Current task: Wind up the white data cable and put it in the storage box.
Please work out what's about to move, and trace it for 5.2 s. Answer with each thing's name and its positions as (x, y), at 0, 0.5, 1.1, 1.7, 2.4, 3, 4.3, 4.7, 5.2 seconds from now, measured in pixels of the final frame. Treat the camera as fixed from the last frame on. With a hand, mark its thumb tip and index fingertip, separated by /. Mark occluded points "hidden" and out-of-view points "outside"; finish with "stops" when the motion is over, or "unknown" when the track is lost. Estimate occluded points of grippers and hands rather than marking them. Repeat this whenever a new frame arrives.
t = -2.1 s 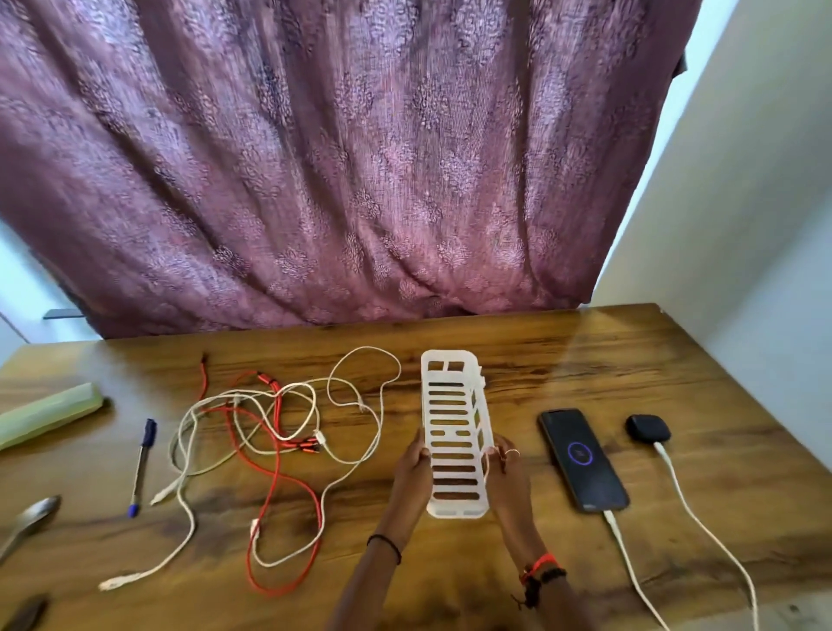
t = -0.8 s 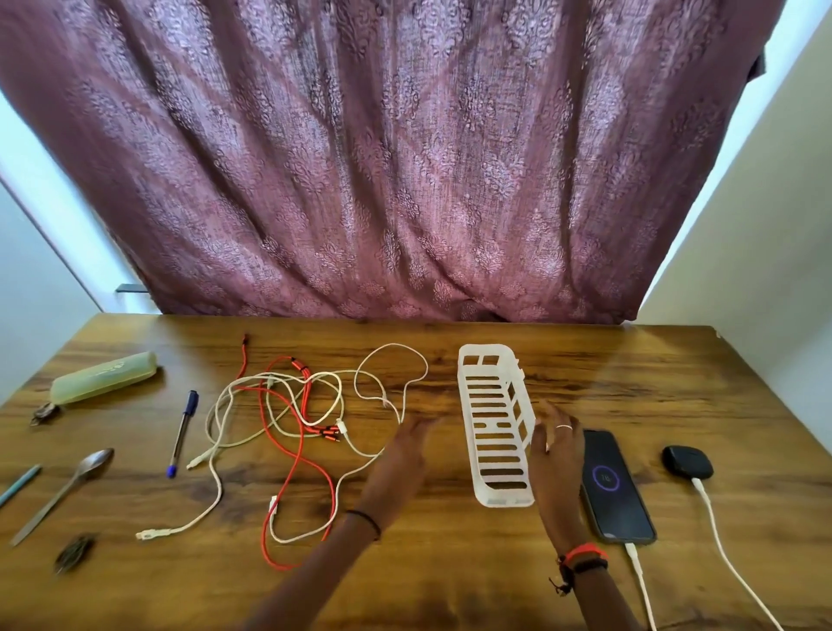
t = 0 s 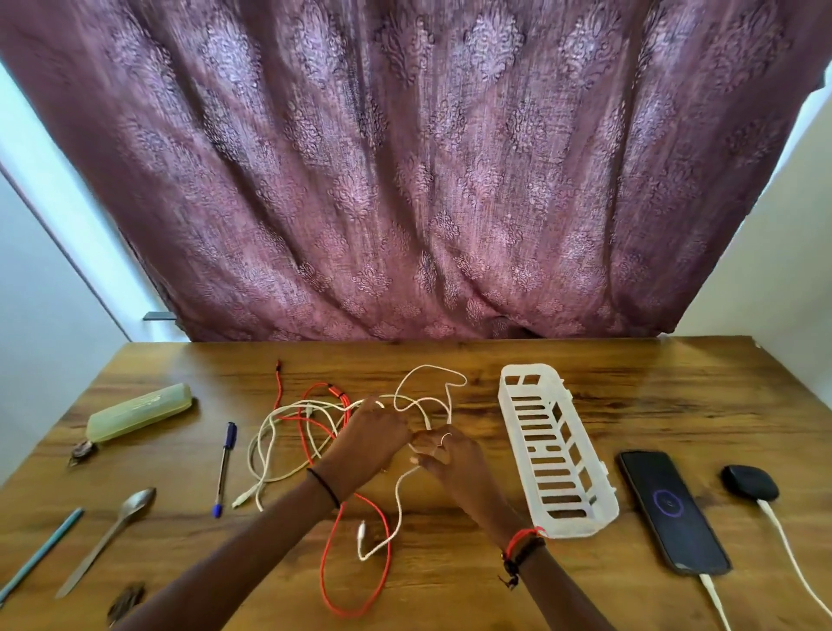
white data cable: (445, 419) (421, 383) (404, 379) (424, 352) (478, 332) (473, 305) (433, 319) (427, 332) (394, 309)
off-white data cable: (306, 416) (288, 416) (285, 413) (290, 412) (320, 418) (342, 419) stops
left hand: (375, 465)/(381, 463) (368, 420)/(384, 411) (384, 351)/(399, 373) (401, 362)/(411, 360) (360, 387)/(365, 393) (388, 336)/(404, 340) (378, 263)/(415, 288) (360, 231)/(399, 214) (347, 218)/(368, 197)
right hand: (414, 454)/(416, 434) (432, 389)/(434, 370) (402, 387)/(404, 379) (419, 371)/(419, 364) (516, 287)/(512, 289) (484, 269)/(479, 267) (428, 247)/(423, 248) (426, 255)/(421, 260) (413, 322)/(390, 304)

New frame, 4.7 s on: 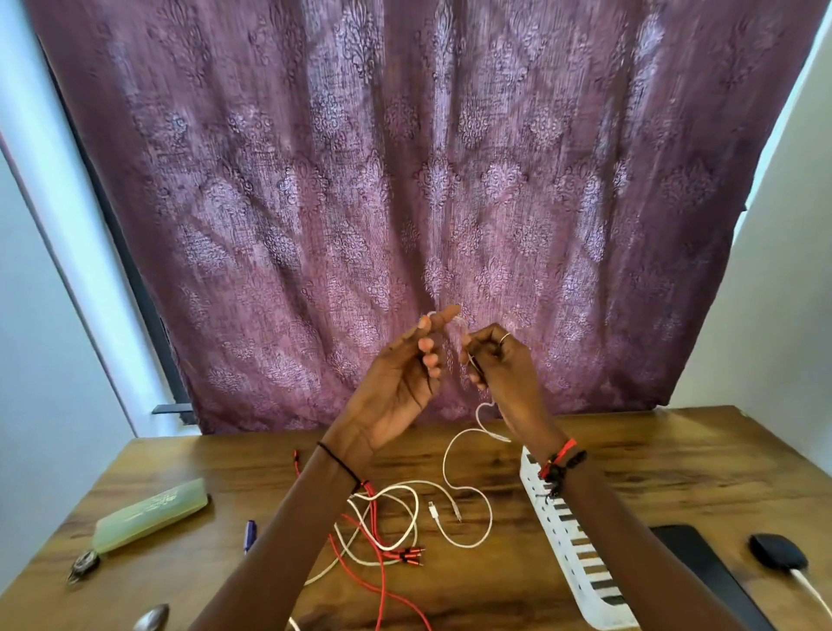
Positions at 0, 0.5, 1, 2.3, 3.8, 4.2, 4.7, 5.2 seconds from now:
white data cable: (480, 410) (442, 390) (448, 343) (462, 341) (461, 306) (462, 321) (465, 316) (445, 307)
left hand: (436, 324)/(462, 310) (403, 313)/(417, 295) (448, 354)/(462, 341) (456, 325)/(475, 317) (465, 301)/(469, 276) (461, 315)/(483, 324) (463, 302)/(486, 296) (441, 283)/(460, 273)
right hand: (470, 342)/(466, 346) (461, 402)/(435, 386) (470, 409)/(446, 389) (468, 315)/(461, 308) (466, 344)/(462, 343) (487, 317)/(479, 316) (478, 290)/(468, 287) (456, 318)/(449, 342)

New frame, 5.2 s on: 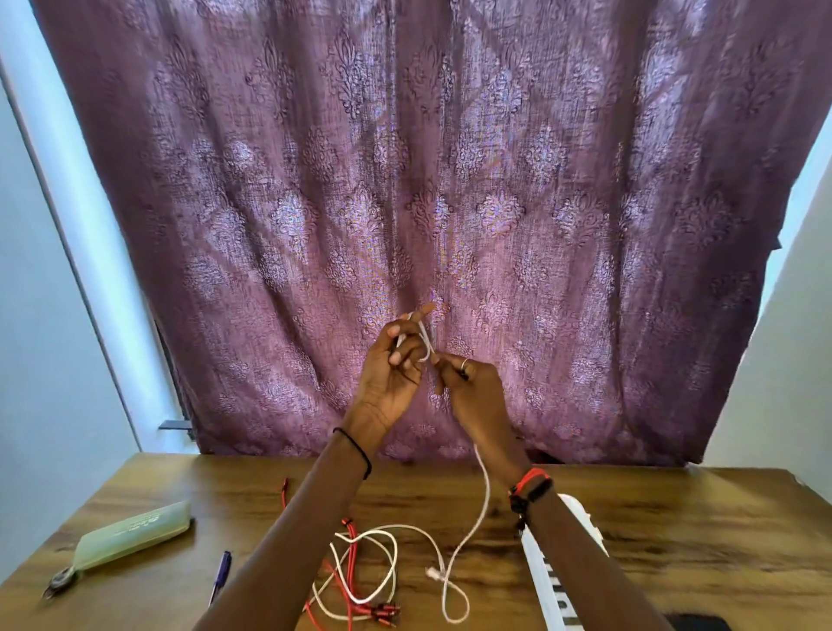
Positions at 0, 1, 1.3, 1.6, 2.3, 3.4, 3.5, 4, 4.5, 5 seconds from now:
white data cable: (424, 343) (431, 365) (430, 371) (432, 381) (408, 364) (428, 383) (438, 389) (457, 420) (453, 428) (441, 425)
left hand: (416, 318)/(441, 308) (430, 364)/(440, 380) (435, 375)/(457, 372) (429, 364)/(459, 366) (408, 342)/(422, 331) (430, 391)/(433, 405) (437, 394)/(443, 416) (457, 412)/(481, 418) (451, 412)/(475, 416) (427, 405)/(456, 400)
right hand: (436, 355)/(429, 380) (462, 366)/(446, 369) (454, 352)/(447, 350) (450, 353)/(442, 349) (426, 398)/(419, 413) (463, 398)/(450, 399) (470, 394)/(457, 396) (474, 402)/(475, 397) (472, 402)/(465, 397) (445, 422)/(442, 400)

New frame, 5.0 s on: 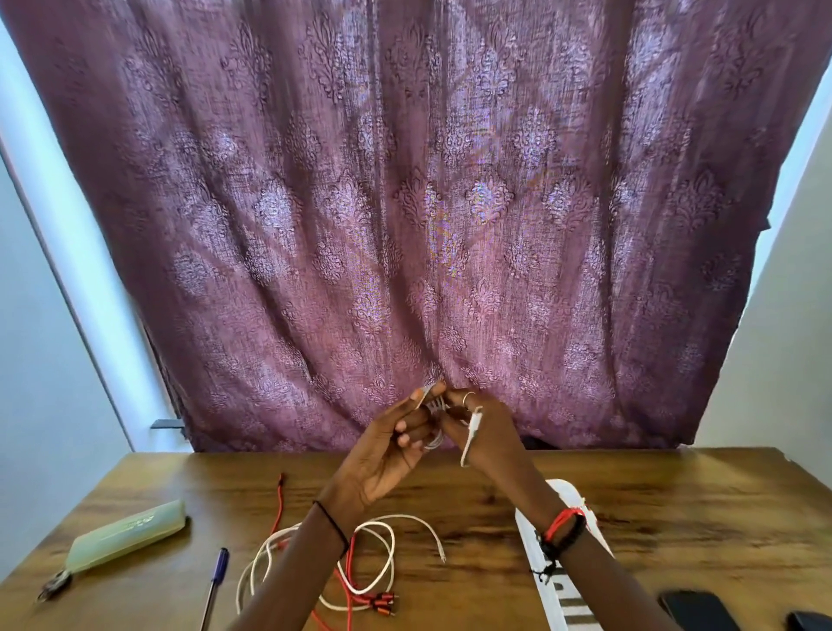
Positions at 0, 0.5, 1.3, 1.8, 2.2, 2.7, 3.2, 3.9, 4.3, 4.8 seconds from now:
white data cable: (434, 415) (440, 425) (447, 429) (440, 430) (434, 430) (435, 411) (429, 412) (428, 427) (432, 426) (417, 419)
left hand: (420, 395)/(449, 389) (436, 410)/(452, 410) (435, 412)/(452, 419) (437, 411)/(449, 420) (426, 419)/(444, 409) (416, 405)/(422, 400) (415, 408)/(426, 402) (413, 423)/(422, 430) (416, 425)/(426, 425) (400, 424)/(410, 424)
right hand: (439, 412)/(435, 390) (444, 413)/(435, 404) (444, 428)/(447, 404) (449, 427)/(440, 397) (465, 423)/(471, 418) (466, 400)/(463, 394) (442, 404)/(443, 402) (445, 421)/(450, 402) (429, 433)/(435, 405) (454, 437)/(449, 433)

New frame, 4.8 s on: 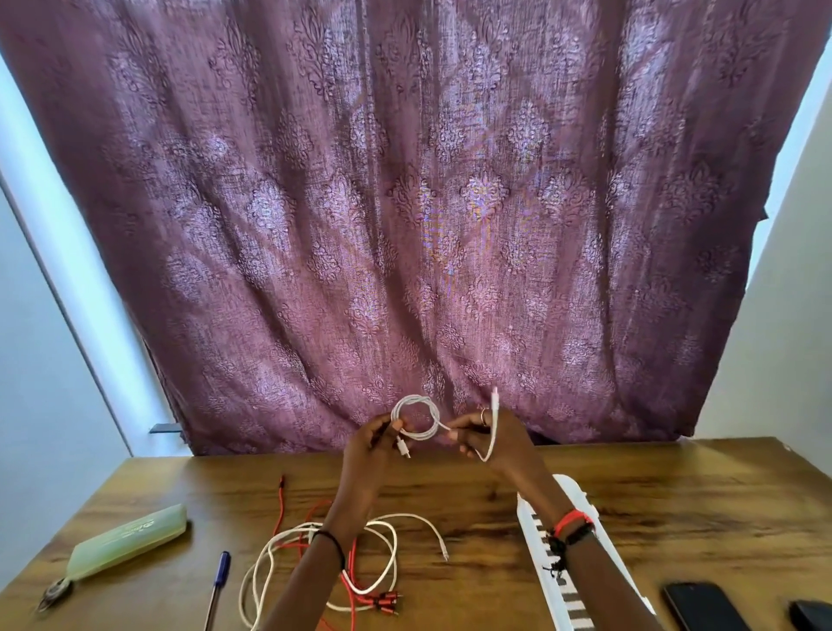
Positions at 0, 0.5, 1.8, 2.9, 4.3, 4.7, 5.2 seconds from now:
white data cable: (416, 418) (430, 425) (437, 421) (440, 418) (433, 430) (468, 425) (442, 450)
left hand: (399, 423)/(410, 423) (418, 438)/(432, 436) (430, 432)/(432, 423) (431, 432)/(439, 431) (456, 450)/(465, 451) (417, 465)/(431, 445) (444, 433)/(450, 418)
right hand: (454, 435)/(449, 431) (464, 432)/(460, 435) (452, 426)/(448, 419) (467, 430)/(464, 411) (447, 420)/(459, 412) (471, 411)/(481, 411) (449, 441)/(447, 417)

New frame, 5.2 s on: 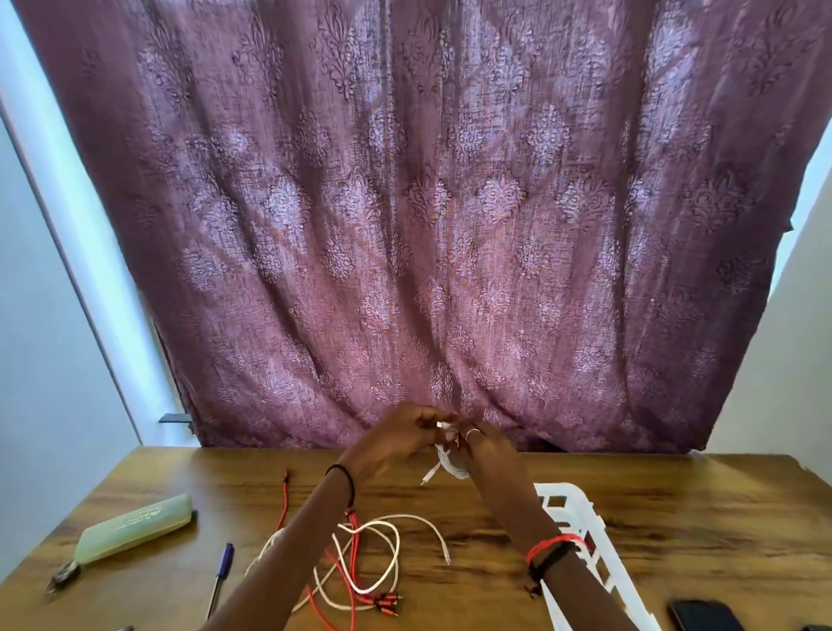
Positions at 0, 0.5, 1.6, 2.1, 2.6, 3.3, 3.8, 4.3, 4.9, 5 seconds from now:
white data cable: (450, 453) (453, 442) (448, 432) (447, 424) (437, 438) (446, 446) (443, 437) (450, 430) (455, 455) (460, 449)
left hand: (452, 436)/(458, 422) (448, 426)/(456, 412) (433, 423)/(441, 403) (437, 426)/(438, 406) (424, 438)/(433, 431) (440, 449)/(450, 435) (432, 438)/(438, 432) (438, 439)/(443, 434) (444, 444)/(450, 440) (448, 444)/(457, 440)
right hand: (457, 444)/(455, 420) (456, 434)/(482, 414) (452, 449)/(462, 410) (466, 441)/(468, 433) (483, 442)/(478, 439) (448, 449)/(450, 461) (455, 441)/(447, 437) (448, 443)/(465, 429) (457, 453)/(464, 427) (463, 450)/(476, 427)

